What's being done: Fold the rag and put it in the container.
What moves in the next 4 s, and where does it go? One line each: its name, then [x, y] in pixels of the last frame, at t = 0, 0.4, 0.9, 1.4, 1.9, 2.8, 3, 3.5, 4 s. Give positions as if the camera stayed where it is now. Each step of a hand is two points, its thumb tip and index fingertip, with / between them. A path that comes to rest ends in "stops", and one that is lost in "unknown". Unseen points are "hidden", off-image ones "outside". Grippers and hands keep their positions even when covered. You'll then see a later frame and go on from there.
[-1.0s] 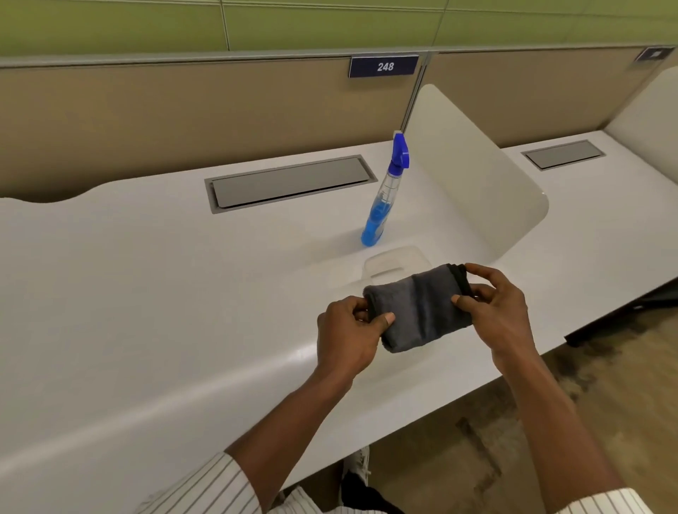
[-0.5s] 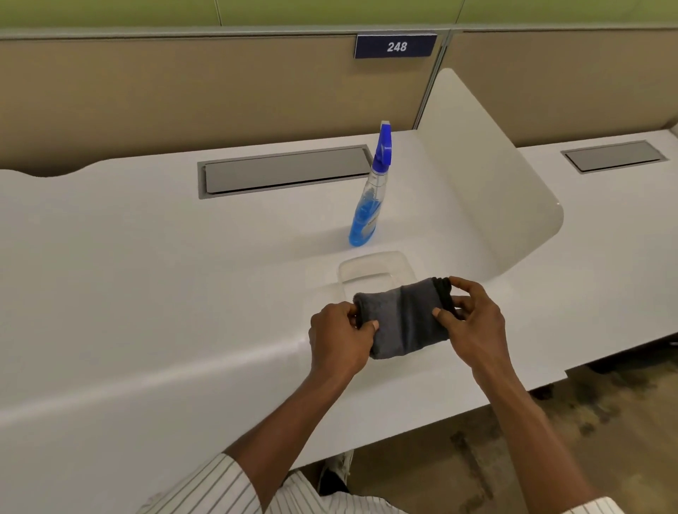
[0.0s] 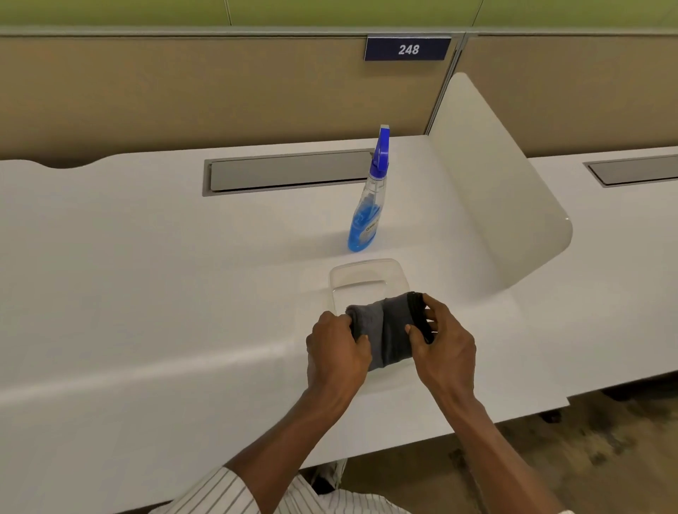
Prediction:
dark gray folded rag: [389, 330] [387, 335] [381, 341] stops
blue spray bottle: [370, 199] [370, 199] [370, 199] [370, 199] [371, 198] [393, 221] [387, 252] [380, 272] [379, 272]
left hand: [362, 325]/[349, 323] [364, 326]/[343, 315] [377, 386]/[352, 353] [360, 339]/[331, 333] [355, 342]/[337, 350] [355, 341]/[337, 353] [355, 341]/[336, 352] [354, 342]/[336, 353] [358, 344]/[338, 361]
right hand: [409, 326]/[426, 298] [410, 331]/[426, 309] [412, 340]/[419, 327] [404, 289]/[410, 286] [358, 206]/[378, 178] [373, 223]/[407, 205] [367, 254]/[397, 237] [363, 273]/[391, 254] [360, 275]/[393, 254]

